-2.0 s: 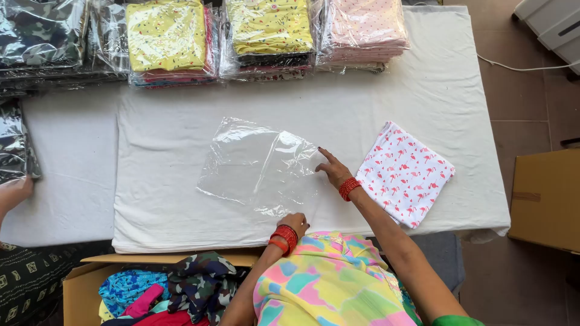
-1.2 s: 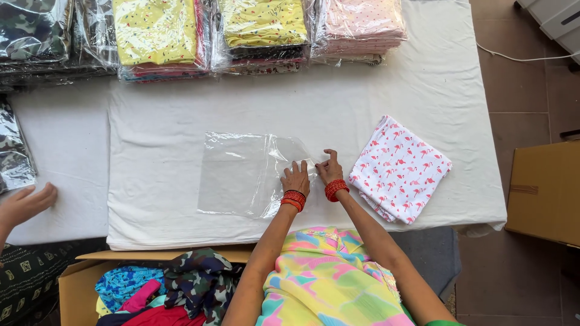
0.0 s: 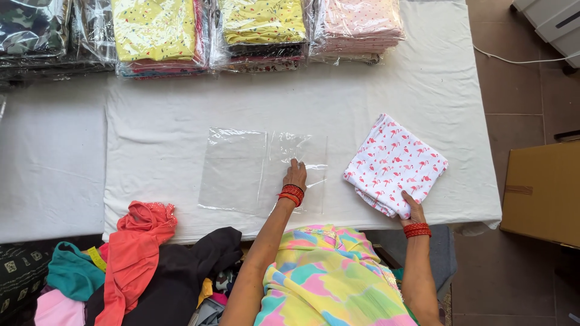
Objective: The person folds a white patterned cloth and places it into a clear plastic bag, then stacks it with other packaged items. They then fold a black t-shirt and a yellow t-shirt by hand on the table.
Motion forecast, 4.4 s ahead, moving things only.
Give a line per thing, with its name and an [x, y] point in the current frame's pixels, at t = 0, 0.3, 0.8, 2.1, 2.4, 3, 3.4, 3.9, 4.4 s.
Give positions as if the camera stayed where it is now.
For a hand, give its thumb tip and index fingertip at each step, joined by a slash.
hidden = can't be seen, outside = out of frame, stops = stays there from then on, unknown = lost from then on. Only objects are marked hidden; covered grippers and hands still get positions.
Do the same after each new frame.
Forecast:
clear plastic bag: [264, 172] [263, 172] [233, 178] [268, 178] [257, 166] [265, 161] [278, 147] [277, 143] [289, 143]
white flamingo-print cloth: [396, 166] [399, 159] [300, 158] [326, 152] [337, 150] [329, 170] [330, 178] [339, 172] [332, 179]
left hand: [299, 184]/[300, 164] [298, 181]/[302, 173] [304, 177]/[304, 172] [310, 184]/[320, 181] [294, 182]/[300, 167] [307, 180]/[306, 166] [305, 176]/[314, 149] [309, 172]/[321, 143] [321, 187]/[340, 158]
right hand: [404, 192]/[406, 187] [406, 176]/[414, 167] [353, 169]/[347, 155] [337, 177]/[344, 161] [353, 176]/[362, 146] [354, 191]/[350, 175] [364, 192]/[351, 176] [359, 194]/[357, 180] [367, 186]/[351, 170]

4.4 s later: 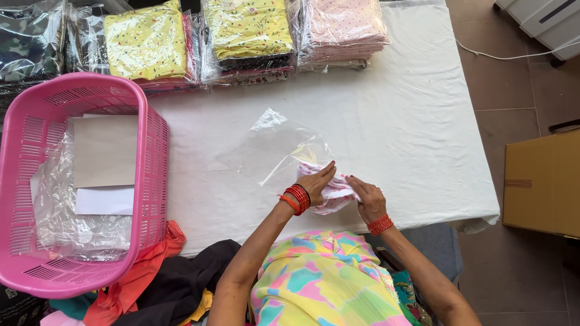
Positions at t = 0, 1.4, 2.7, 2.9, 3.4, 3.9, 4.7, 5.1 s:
clear plastic bag: [283, 154] [277, 152] [288, 166] [300, 152] [287, 164] [310, 155] [297, 161] [287, 158]
white flamingo-print cloth: [326, 188] [308, 174] [292, 156] [304, 146] [290, 150] [307, 143] [294, 151] [284, 148]
left hand: [315, 196]/[333, 167] [330, 217]/[346, 186] [342, 222]/[364, 207] [333, 218]/[354, 206] [259, 180]/[247, 179] [316, 194]/[315, 192] [302, 195]/[301, 198] [308, 220]/[307, 218]
right hand: [361, 194]/[344, 178] [336, 198]/[335, 190] [322, 167]/[320, 153] [320, 161]/[320, 149] [302, 192]/[303, 175] [331, 175]/[330, 166] [281, 176]/[274, 158] [260, 169]/[252, 152]

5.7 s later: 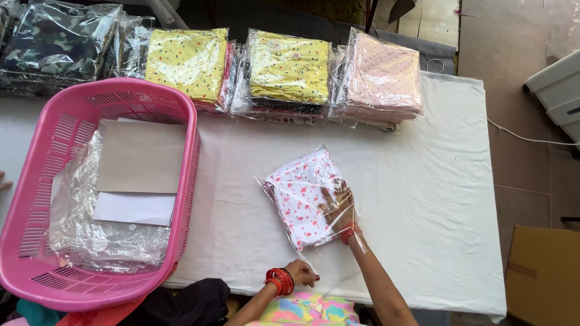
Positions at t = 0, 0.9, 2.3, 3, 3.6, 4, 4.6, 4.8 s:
clear plastic bag: [309, 205] [315, 205] [313, 198] [317, 199] [311, 204] [311, 204] [307, 218] [303, 222]
white flamingo-print cloth: [306, 198] [313, 196] [314, 192] [317, 196] [311, 203] [311, 204] [308, 216] [303, 220]
left hand: [318, 278]/[313, 279] [265, 205]/[259, 204] [311, 229]/[307, 201] [311, 254]/[290, 221] [288, 257]/[282, 221] [274, 234]/[278, 223] [257, 237]/[260, 232] [263, 249]/[254, 248]
right hand: [321, 208]/[324, 187] [283, 213]/[271, 192] [343, 245]/[341, 225] [357, 225]/[369, 200] [355, 250]/[346, 229] [363, 235]/[361, 227] [339, 266]/[345, 266] [332, 276]/[336, 271]

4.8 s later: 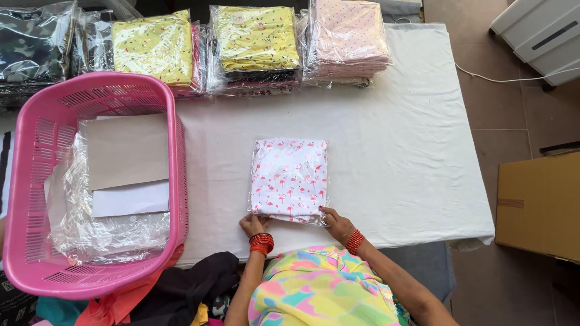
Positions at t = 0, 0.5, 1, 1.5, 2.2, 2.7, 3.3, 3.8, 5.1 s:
clear plastic bag: [290, 181] [281, 173] [311, 151] [359, 6] [350, 27] [353, 23] [350, 23] [356, 21] [351, 26]
white flamingo-print cloth: [290, 179] [281, 171] [311, 151] [360, 5] [351, 26] [354, 22] [351, 21] [356, 20] [351, 26]
left hand: [256, 214]/[248, 215] [270, 189]/[261, 186] [289, 147]/[291, 135] [307, 11]/[313, 10] [314, 23]/[303, 21] [319, 23]/[307, 29] [321, 66]/[316, 62] [335, 37]/[333, 44] [352, 49]/[339, 25]
right hand: [325, 224]/[327, 217] [313, 224]/[310, 213] [352, 160]/[328, 156] [400, 24]/[394, 15] [382, 45]/[392, 36] [390, 40]/[392, 41] [381, 39]/[390, 26] [331, 70]/[329, 51] [359, 29]/[367, 11]

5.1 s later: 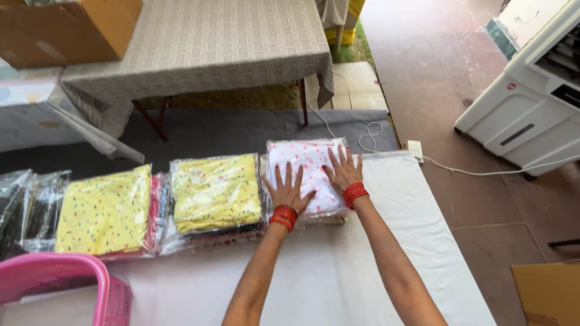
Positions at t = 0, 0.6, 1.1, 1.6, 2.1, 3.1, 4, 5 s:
left hand: [316, 192]/[300, 166] [314, 204]/[301, 176] [319, 217]/[309, 181] outside outside outside outside outside
right hand: [323, 168]/[330, 147] [326, 154]/[337, 144] [361, 231]/[378, 217] outside outside outside outside [339, 276]/[337, 268]

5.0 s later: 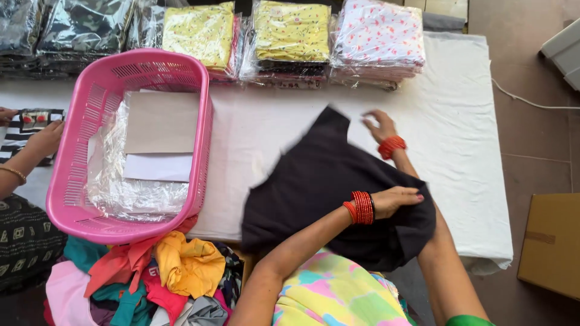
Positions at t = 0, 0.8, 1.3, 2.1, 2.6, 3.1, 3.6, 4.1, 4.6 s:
black t-shirt: [331, 195] [328, 198] [313, 163] [309, 131] [306, 79] [316, 153] [314, 150] [317, 151] [311, 179]
left hand: [422, 197]/[424, 204] [274, 235]/[262, 231] [237, 123]/[242, 123] [248, 81]/[245, 72] [219, 81]/[225, 72] [238, 199]/[246, 190] [247, 209]/[256, 194] [242, 202]/[250, 194] [231, 227]/[241, 227]
right hand: [367, 117]/[366, 114] [339, 240]/[337, 219] [395, 155]/[387, 146] [392, 114]/[392, 114] [406, 107]/[407, 94] [391, 196]/[389, 189] [372, 171]/[378, 177] [395, 183]/[399, 184] [390, 240]/[392, 241]

